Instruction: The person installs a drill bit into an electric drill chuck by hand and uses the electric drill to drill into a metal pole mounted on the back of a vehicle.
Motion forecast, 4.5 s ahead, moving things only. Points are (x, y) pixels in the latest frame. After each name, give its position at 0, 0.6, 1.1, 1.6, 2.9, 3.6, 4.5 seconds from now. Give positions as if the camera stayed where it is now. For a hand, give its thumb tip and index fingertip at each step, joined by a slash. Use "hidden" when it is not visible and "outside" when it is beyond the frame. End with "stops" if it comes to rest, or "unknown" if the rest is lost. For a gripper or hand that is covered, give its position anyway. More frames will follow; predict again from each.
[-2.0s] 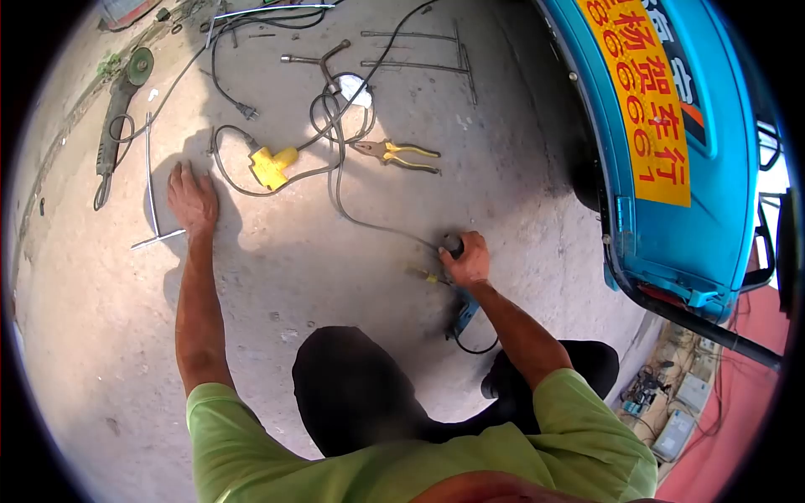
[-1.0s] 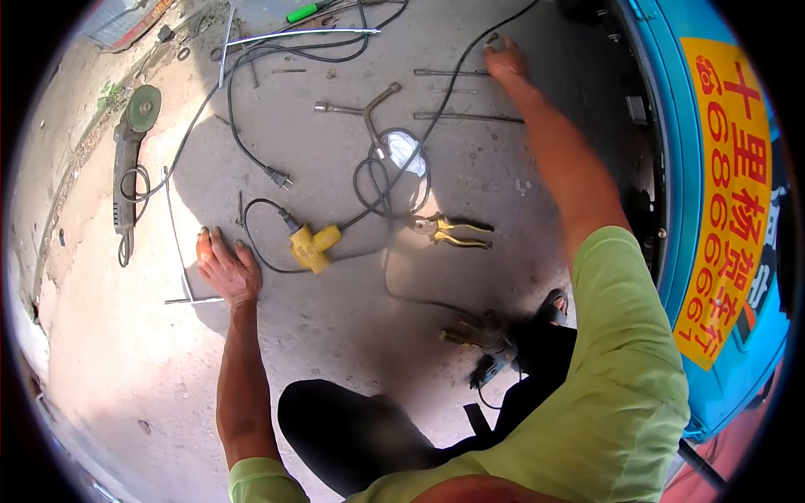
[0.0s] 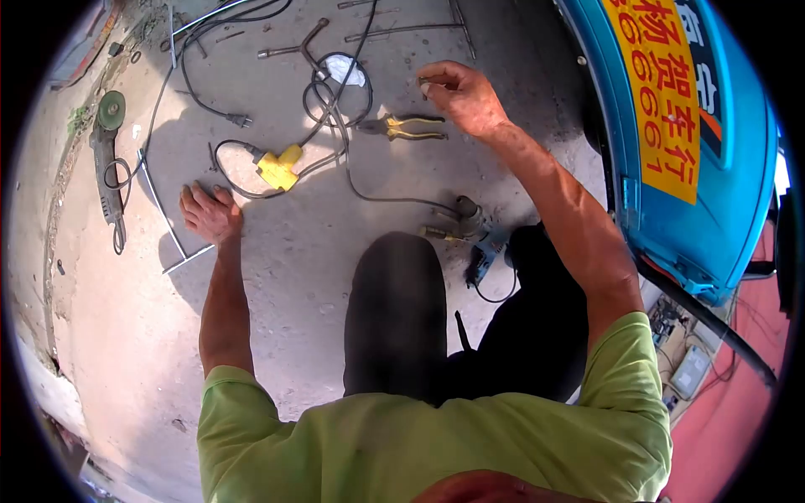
blue corded electric drill: (485, 241) (485, 241) (485, 241) (485, 241) (474, 283) (473, 287) (472, 295)
short stubby metal bit: (425, 88) (484, 194) (484, 227) (479, 256) (490, 287) (481, 288) hidden
left hand: (217, 185)/(194, 181) (198, 174)/(168, 173) (481, 263)/(491, 234) (472, 257)/(472, 252) (483, 288)/(478, 283) (480, 288)/(472, 282) (478, 290)/(477, 269)
right hand: (426, 89)/(421, 78) (484, 196)/(481, 188) (486, 227)/(473, 223) (483, 248)/(477, 249) (477, 287)/(474, 263) (467, 286)/(468, 264) (461, 291)/(461, 264)

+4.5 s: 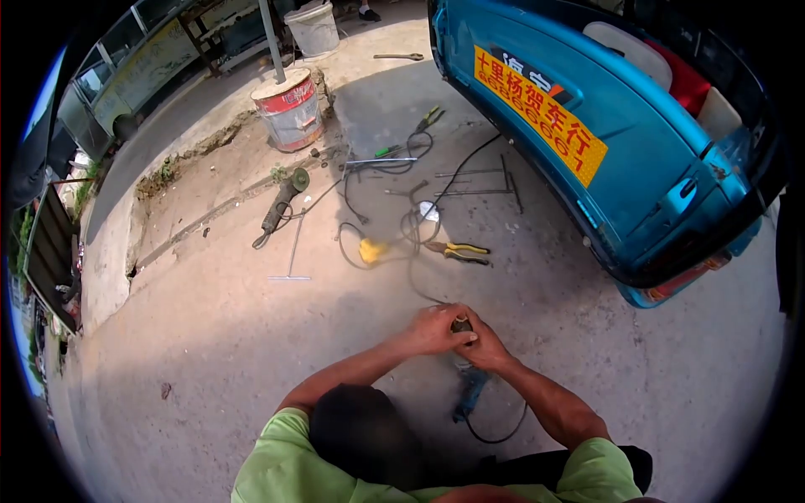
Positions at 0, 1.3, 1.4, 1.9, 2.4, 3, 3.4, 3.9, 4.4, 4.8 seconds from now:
blue corded electric drill: (472, 373) (474, 377) (475, 378) (476, 376) (476, 377) (477, 380) (482, 382) (481, 389) (478, 390) (474, 395)
left hand: (465, 340)/(467, 318) (470, 340)/(474, 322) (465, 338)/(464, 321) (469, 338)/(470, 321) (474, 337)/(463, 321) (474, 334)/(457, 324) (475, 341)/(463, 332) (479, 334)/(460, 330) (479, 326)/(464, 330) (474, 330)/(462, 334)
right hand: (451, 342)/(454, 310) (456, 345)/(454, 325) (455, 346)/(454, 326) (457, 346)/(457, 329) (452, 344)/(455, 331) (451, 345)/(454, 333) (454, 353)/(456, 343) (454, 347)/(462, 345) (460, 339)/(467, 334) (453, 350)/(459, 340)

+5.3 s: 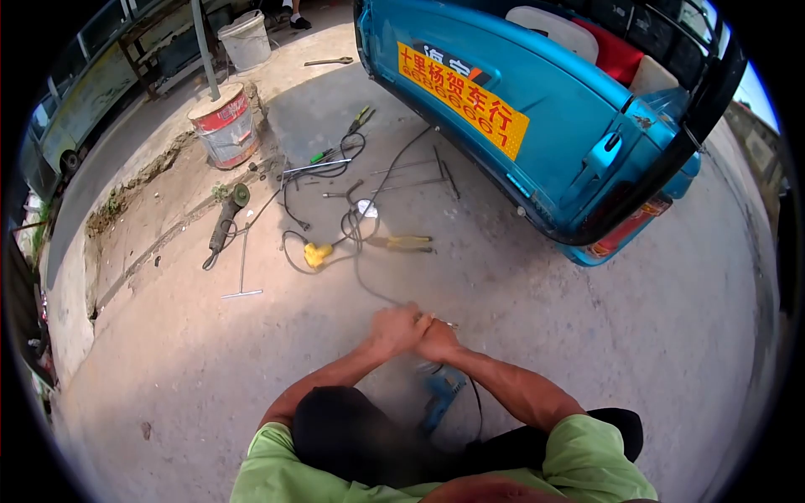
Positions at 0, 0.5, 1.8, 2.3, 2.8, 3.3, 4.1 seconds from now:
blue corded electric drill: (441, 382) (436, 387) (431, 385) (428, 384) (425, 385) (431, 388) (423, 325)
left hand: (428, 315)/(413, 319) (421, 315)/(409, 321) (418, 317)/(405, 324) (421, 313)/(406, 318) (418, 322)/(402, 328) (417, 329)/(403, 333) (388, 326)/(415, 339)
right hand: (405, 337)/(414, 332) (399, 342)/(404, 335) (391, 350)/(400, 344) (393, 340)/(399, 336) (398, 341)/(405, 338) (398, 356)/(404, 350) (432, 291)/(433, 283)

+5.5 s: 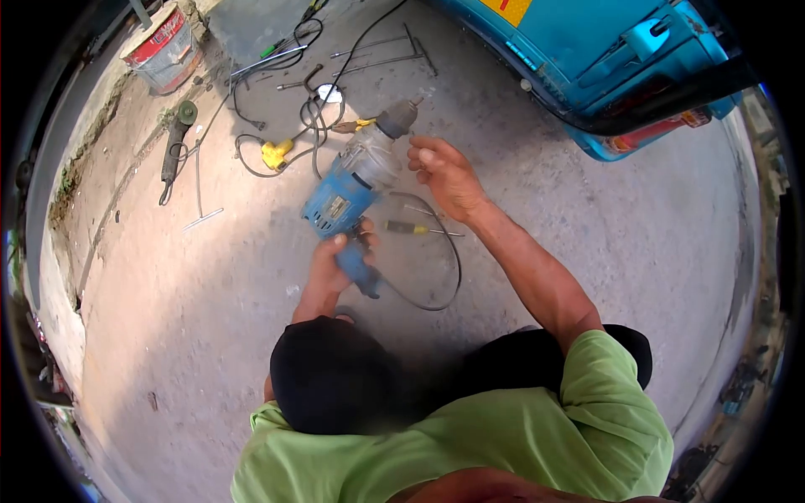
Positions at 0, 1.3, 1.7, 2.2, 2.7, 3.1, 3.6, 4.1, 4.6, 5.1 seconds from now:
blue corded electric drill: (350, 189) (337, 199) (354, 204) (367, 208) (366, 207) (367, 209) (363, 209) (369, 205) (360, 203) (354, 206)
short stubby metal bit: (416, 102) (429, 157) (441, 134) (442, 135) (439, 140) (439, 142) (440, 142) (443, 143) (440, 135) (435, 135)
left hand: (339, 236)/(359, 213) (328, 237)/(347, 227) (341, 243)/(358, 233) (353, 247)/(369, 236) (352, 249)/(369, 237) (354, 250)/(369, 236) (349, 251)/(364, 239) (359, 253)/(360, 226) (351, 250)/(356, 225) (338, 250)/(355, 234)
right hand: (423, 152)/(410, 141) (432, 155)/(423, 151) (447, 129)/(440, 130) (450, 126)/(444, 124) (445, 129)/(440, 131) (444, 132)/(440, 132) (444, 132)/(441, 142) (440, 131)/(443, 146) (450, 124)/(436, 134) (445, 125)/(429, 127)

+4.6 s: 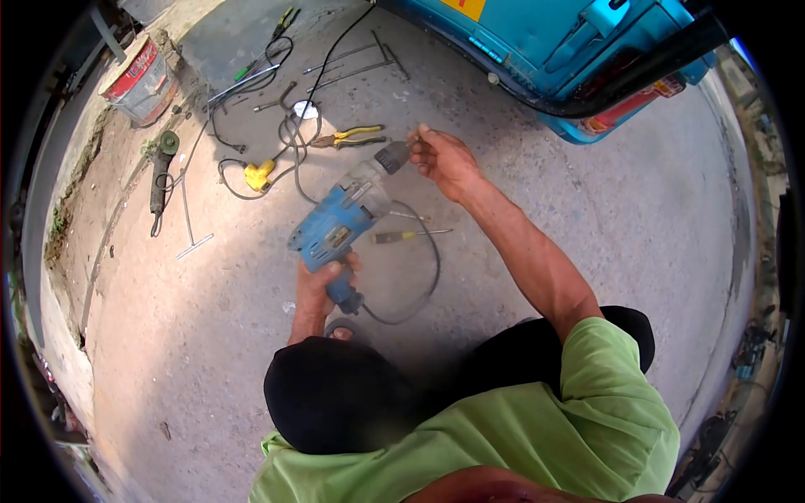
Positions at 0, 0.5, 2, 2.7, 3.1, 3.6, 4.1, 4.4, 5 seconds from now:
blue corded electric drill: (342, 216) (336, 219) (315, 222) (313, 222) (309, 224) (306, 247) (304, 250) stops
short stubby metal bit: (414, 140) (409, 140) (392, 124) (396, 117) (379, 128) (455, 177) (438, 173) (429, 163) (393, 160)
left hand: (337, 263)/(341, 238) (326, 264)/(341, 246) (298, 285)/(326, 269) (296, 284)/(326, 265) (298, 275)/(323, 261) (306, 276)/(317, 269) (304, 274)/(314, 269) (307, 277)/(313, 277) (284, 287)/(285, 292)
right hand: (422, 127)/(409, 139) (417, 129)/(402, 132) (412, 110)/(376, 114) (413, 100)/(380, 110) (392, 117)/(374, 123) (454, 178)/(453, 181) (435, 172)/(435, 173) (425, 164)/(427, 160) (388, 157)/(388, 151)

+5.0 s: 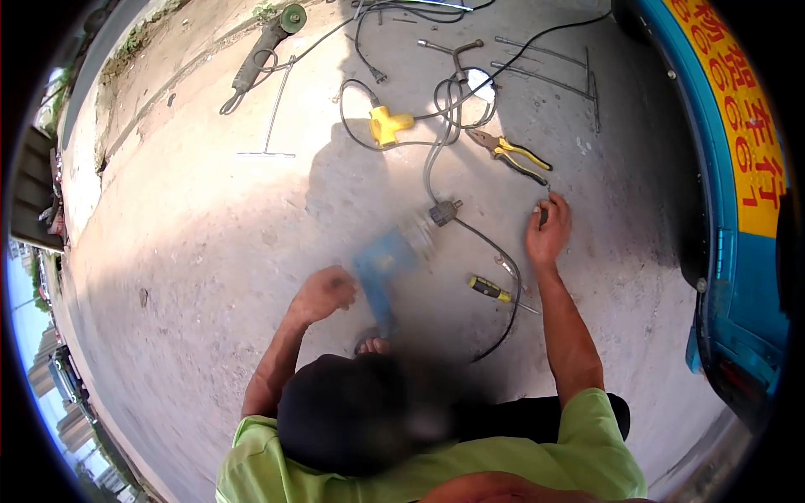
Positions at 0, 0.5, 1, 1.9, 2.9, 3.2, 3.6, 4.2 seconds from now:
thin dark drill bit: (351, 38) (351, 38) (356, 38) (364, 39) (366, 70) (423, 32) (442, 11) hidden
left hand: (354, 284)/(351, 286) (329, 122)/(333, 120) (366, 49)/(350, 45) (362, 40)/(359, 40) (358, 75)/(356, 76) (418, 28)/(416, 32) (438, 5)/(433, 6) (442, 1)/(438, 1)

